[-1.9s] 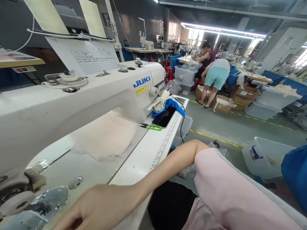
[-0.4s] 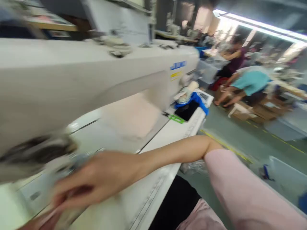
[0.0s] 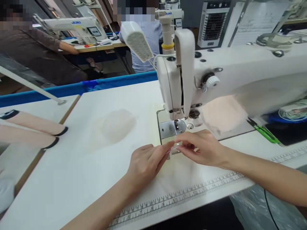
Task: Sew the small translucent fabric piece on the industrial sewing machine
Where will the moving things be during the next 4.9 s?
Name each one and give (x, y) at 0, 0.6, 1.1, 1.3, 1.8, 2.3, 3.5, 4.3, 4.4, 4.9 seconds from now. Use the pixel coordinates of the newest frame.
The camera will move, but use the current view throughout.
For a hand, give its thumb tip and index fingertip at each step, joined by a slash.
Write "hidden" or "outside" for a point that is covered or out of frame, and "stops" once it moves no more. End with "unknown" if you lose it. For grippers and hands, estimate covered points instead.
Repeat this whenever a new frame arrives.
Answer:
small translucent fabric piece: (176, 149) (173, 154) (172, 155) (173, 154) (173, 155) (178, 156) (182, 144) stops
left hand: (168, 150)/(173, 146) (167, 151)/(171, 147) (167, 151)/(172, 146) (168, 151)/(172, 144) (170, 152)/(168, 153) (171, 156)/(175, 150) (179, 151)/(182, 142) (178, 146)/(181, 136) (178, 145)/(180, 135) (181, 151)/(182, 140)
right hand: (180, 146)/(176, 143) (180, 150)/(175, 150) (180, 150)/(176, 152) (179, 150)/(175, 151) (181, 153)/(173, 152) (180, 158)/(182, 162) (182, 133)/(179, 128) (192, 133)/(186, 131) (192, 133)/(186, 130) (201, 128)/(195, 128)

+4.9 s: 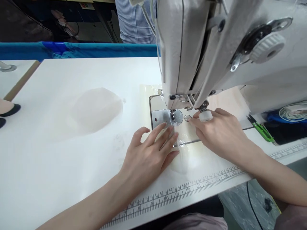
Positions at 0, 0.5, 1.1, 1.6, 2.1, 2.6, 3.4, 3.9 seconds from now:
small translucent fabric piece: (178, 137) (178, 137) (178, 136) (177, 133) (177, 134) (176, 134) (178, 132) (178, 131)
left hand: (176, 146)/(179, 134) (176, 148)/(178, 136) (176, 148)/(179, 136) (177, 151)/(178, 139) (177, 152)/(179, 140) (176, 149)/(177, 137) (175, 142)/(178, 130) (176, 139)/(177, 127)
right hand: (202, 121)/(194, 121) (185, 135)/(179, 122) (183, 125)/(181, 118) (176, 118)/(178, 120) unknown

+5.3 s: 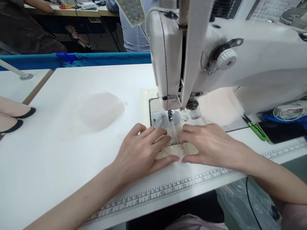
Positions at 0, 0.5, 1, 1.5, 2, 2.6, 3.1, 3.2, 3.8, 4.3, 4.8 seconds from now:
small translucent fabric piece: (177, 139) (177, 135) (176, 130) (174, 131) (173, 131) (175, 129) (174, 123) (174, 123) (173, 126) (172, 125) (171, 124)
left hand: (175, 151)/(172, 139) (168, 138)/(169, 135) (175, 132)/(169, 145) (166, 148)/(177, 142) (168, 144)/(176, 137) (167, 130)/(172, 124) (168, 125)/(171, 125) (170, 126)/(173, 126) (168, 136)/(175, 131) (167, 132)/(175, 126) (165, 129)/(175, 125)
right hand: (183, 149)/(184, 144) (184, 137)/(183, 136) (184, 128)/(180, 132) (183, 136)/(182, 141) (184, 133)/(182, 138) (179, 123)/(177, 124) (176, 121)/(176, 121) (176, 120)/(176, 121) (181, 128)/(180, 133) (181, 125)/(179, 130) (182, 124)/(177, 127)

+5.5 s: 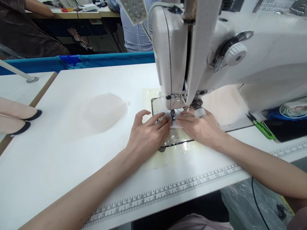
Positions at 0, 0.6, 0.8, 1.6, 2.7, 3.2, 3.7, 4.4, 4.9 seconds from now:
small translucent fabric piece: (174, 121) (174, 120) (174, 120) (173, 121) (173, 122) (173, 123) (173, 127) stops
left hand: (168, 126)/(174, 123) (168, 123)/(172, 121) (168, 122)/(172, 120) (169, 127)/(169, 126) (179, 139)/(178, 126) (178, 138)/(177, 124) (171, 142)/(174, 137) (173, 143)/(176, 133) (171, 135)/(176, 126)
right hand: (184, 122)/(179, 124) (184, 119)/(178, 119) (183, 118)/(178, 119) (188, 124)/(179, 126) (183, 123)/(179, 119) (183, 123)/(180, 117) (178, 147)/(178, 130) (183, 133)/(182, 139) (183, 127)/(180, 131)

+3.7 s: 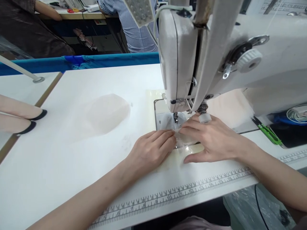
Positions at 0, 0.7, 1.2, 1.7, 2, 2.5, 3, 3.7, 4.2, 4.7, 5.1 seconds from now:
small translucent fabric piece: (176, 130) (178, 131) (176, 129) (176, 127) (176, 126) (175, 125) (175, 125) (174, 119) (163, 141) (176, 139) (175, 138)
left hand: (174, 145)/(177, 140) (176, 146)/(179, 136) (174, 138)/(179, 129) (173, 139)/(178, 130) (173, 140)/(178, 132) (176, 141)/(176, 129) (176, 141)/(176, 129) (176, 133)/(174, 119) (185, 161)/(174, 156) (163, 134)/(163, 135) (172, 133)/(171, 138)
right hand: (181, 150)/(181, 133) (187, 137)/(185, 142) (187, 130)/(183, 134) (186, 131)/(182, 131) (186, 132)/(182, 133) (188, 128)/(179, 126) (190, 127)/(181, 128) (189, 123)/(182, 123) (178, 144)/(169, 143) (195, 132)/(186, 139) (187, 133)/(178, 128)

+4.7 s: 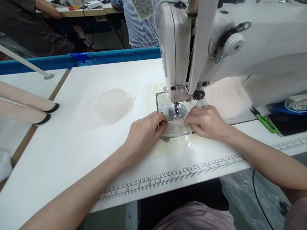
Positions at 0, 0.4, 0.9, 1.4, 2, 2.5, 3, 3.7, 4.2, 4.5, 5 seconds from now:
small translucent fabric piece: (177, 127) (176, 126) (176, 133) (178, 132) (179, 132) (178, 132) (179, 133) (182, 134) (185, 126) (183, 125) (182, 123)
left hand: (164, 123)/(165, 124) (172, 120)/(171, 125) (176, 131)/(171, 128) (175, 130)/(176, 131) (174, 127)/(179, 125) (174, 127)/(178, 122) (172, 127)/(173, 125) (178, 131)/(178, 129) (180, 133)/(182, 126) (178, 129)/(180, 123) (179, 128)/(180, 120)
right hand: (194, 120)/(186, 127) (186, 121)/(178, 117) (177, 126)/(178, 129) (181, 127)/(178, 129) (182, 127)/(178, 125) (184, 127)/(178, 126) (186, 124)/(184, 131) (186, 123)/(185, 126) (189, 111)/(190, 109) (184, 119)/(183, 115) (182, 117)/(182, 111)

